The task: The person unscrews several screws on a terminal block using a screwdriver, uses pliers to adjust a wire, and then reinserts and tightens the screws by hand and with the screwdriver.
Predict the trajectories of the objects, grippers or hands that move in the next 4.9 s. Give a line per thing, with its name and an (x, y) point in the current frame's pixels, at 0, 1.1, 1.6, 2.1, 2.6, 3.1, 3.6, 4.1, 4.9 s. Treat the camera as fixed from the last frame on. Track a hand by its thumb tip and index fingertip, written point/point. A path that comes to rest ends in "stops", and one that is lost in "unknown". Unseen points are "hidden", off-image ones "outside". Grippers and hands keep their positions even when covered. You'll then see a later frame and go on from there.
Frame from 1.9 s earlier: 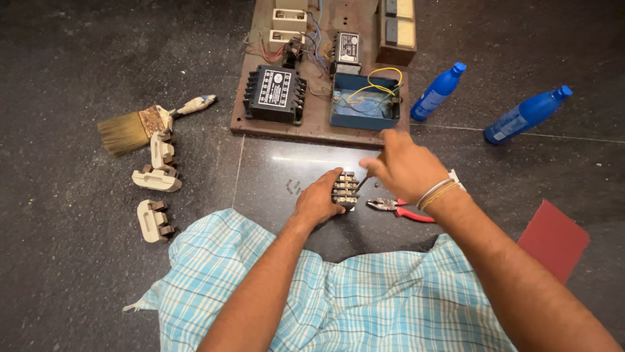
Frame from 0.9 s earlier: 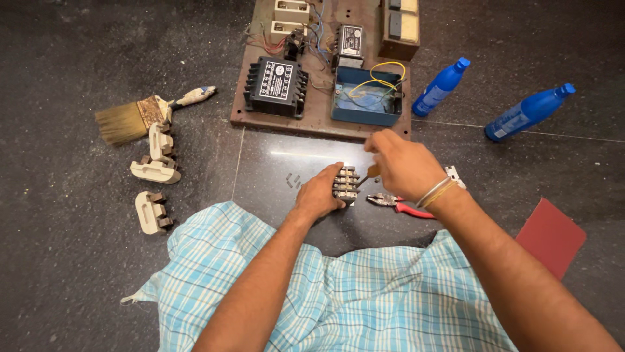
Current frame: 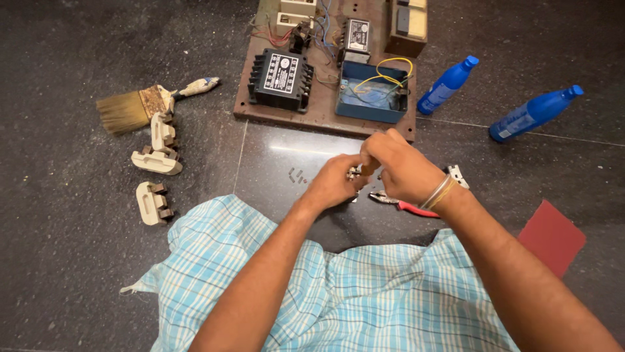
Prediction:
screwdriver with amber-brown handle: (368, 168) (330, 131) (337, 134) (339, 135) (339, 135) (339, 136) (340, 136) (350, 141) (395, 158)
left hand: (370, 181)/(369, 159) (350, 133)/(342, 130) (356, 139)/(348, 137) (357, 140)/(349, 139) (357, 141)/(348, 140) (358, 141)/(349, 140) (358, 142)/(348, 140) (366, 150)/(354, 143) (345, 205)/(351, 159)
right hand: (389, 172)/(369, 163) (362, 181)/(368, 186) (365, 182)/(365, 184) (380, 172)/(382, 179) (388, 180)/(394, 179) (368, 193)/(366, 199) (372, 186)/(369, 182) (386, 172)/(383, 166) (430, 139)/(421, 132)

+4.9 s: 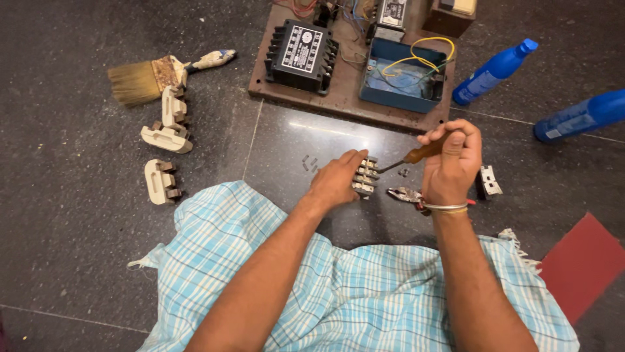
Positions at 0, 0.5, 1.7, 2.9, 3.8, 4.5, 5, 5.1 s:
screwdriver with amber-brown handle: (417, 154) (431, 169) (415, 163) (444, 181) (446, 183) (410, 179) (392, 182) (390, 182)
left hand: (356, 198)/(366, 149) (364, 191)/(353, 154) (354, 184)/(350, 169) (347, 184)/(363, 184) (358, 194)/(362, 189) (363, 190)/(367, 181) stops
right hand: (460, 136)/(450, 126) (495, 151)/(475, 148) (479, 144)/(461, 141) (473, 157)/(491, 147) (470, 156)/(484, 148) (401, 173)/(400, 161) (373, 189)/(381, 162) (372, 190)/(381, 169)

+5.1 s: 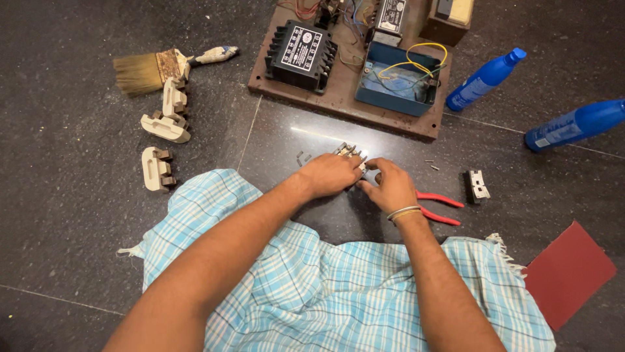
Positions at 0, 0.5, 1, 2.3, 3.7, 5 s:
screwdriver with amber-brown handle: (378, 179) (378, 179) (375, 179) (385, 163) (370, 160) (363, 147)
black terminal block with metal contacts: (352, 161) (353, 163) (355, 164) (356, 166) (357, 166) (346, 174)
left hand: (352, 181)/(352, 175) (351, 178)/(350, 176) (345, 181)/(351, 175) (347, 183)/(347, 166) (348, 181)/(351, 165) (372, 171)/(363, 148)
right hand: (360, 185)/(369, 166) (358, 186)/(370, 170) (355, 188)/(372, 175) (423, 141)/(417, 141) (374, 147)/(392, 136) (353, 160)/(354, 133)

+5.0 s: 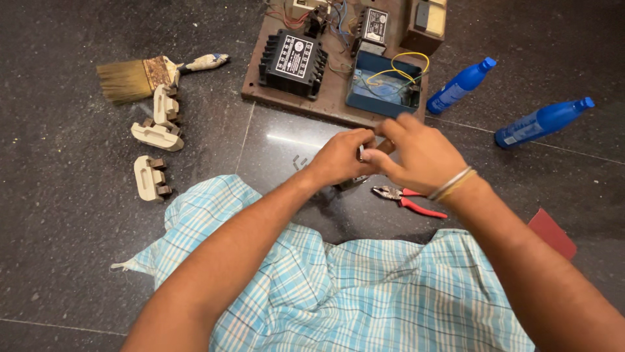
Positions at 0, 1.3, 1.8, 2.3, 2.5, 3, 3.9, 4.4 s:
screwdriver with amber-brown handle: (383, 148) (381, 162) (383, 160) (379, 154) (379, 159) (381, 163) (413, 185) (437, 183)
black terminal block with metal contacts: (355, 174) (358, 165) (358, 164) (358, 163) (357, 163) (355, 163) (357, 159) (372, 149)
left hand: (380, 171)/(371, 150) (351, 183)/(358, 173) (351, 183)/(355, 172) (349, 182)/(358, 172) (348, 183)/(359, 171) (350, 183)/(362, 173) (352, 182)/(353, 178) (366, 154)/(366, 149)
right hand: (374, 160)/(374, 135) (384, 155)/(390, 148) (383, 164)/(382, 145) (386, 160)/(380, 137) (378, 156)/(396, 137) (382, 156)/(400, 146) (422, 179)/(431, 179) (461, 175)/(462, 178)

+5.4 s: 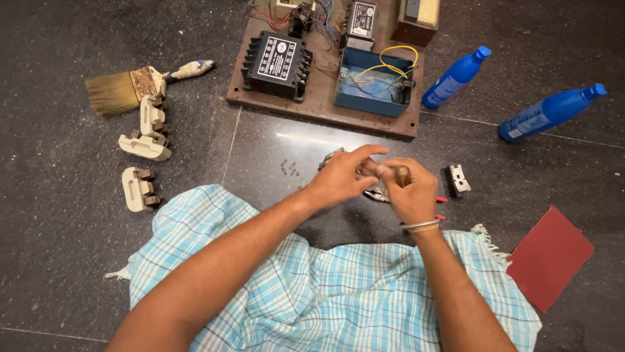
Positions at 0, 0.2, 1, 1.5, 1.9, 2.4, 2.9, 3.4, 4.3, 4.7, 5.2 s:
screwdriver with amber-brown handle: (401, 176) (402, 174) (407, 174) (404, 178) (431, 170) (407, 170) (400, 171) (394, 179) (386, 185) (386, 184) (380, 185)
black terminal block with metal contacts: (333, 162) (333, 162) (333, 162) (333, 162) (327, 167) (330, 171) (329, 175) (332, 173) (331, 173) stops
left hand: (376, 179)/(383, 153) (379, 178)/(382, 159) (373, 170)/(381, 153) (332, 165)/(334, 147) (347, 198)/(332, 148) (323, 190)/(333, 146) (324, 183)/(321, 187) (329, 189)/(329, 183) (330, 188)/(332, 185) stops
right hand: (378, 168)/(383, 161) (384, 168)/(386, 166) (389, 162)/(392, 157) (396, 183)/(400, 178) (437, 137)/(437, 151) (434, 154)/(436, 153) (420, 158)/(426, 158) (414, 166)/(417, 166) (404, 175)/(405, 176) (410, 173)/(411, 180) (399, 182)/(406, 181)

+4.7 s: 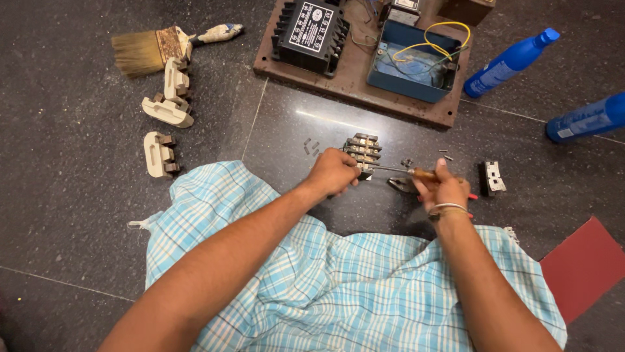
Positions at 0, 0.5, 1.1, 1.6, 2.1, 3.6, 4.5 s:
screwdriver with amber-brown handle: (414, 173) (408, 174) (410, 174) (412, 173) (417, 173) (447, 166) (399, 177)
left hand: (357, 170)/(359, 174) (353, 170)/(355, 174) (352, 166)/(352, 168) (355, 164)/(354, 162) (359, 166)/(357, 160) (343, 151)/(343, 147) (330, 180)/(329, 176)
right hand: (443, 163)/(443, 171) (430, 173)/(437, 172) (433, 172)/(442, 173) (433, 170)/(441, 170) (444, 170)/(452, 166) (482, 162)/(501, 150) (389, 180)/(388, 169)

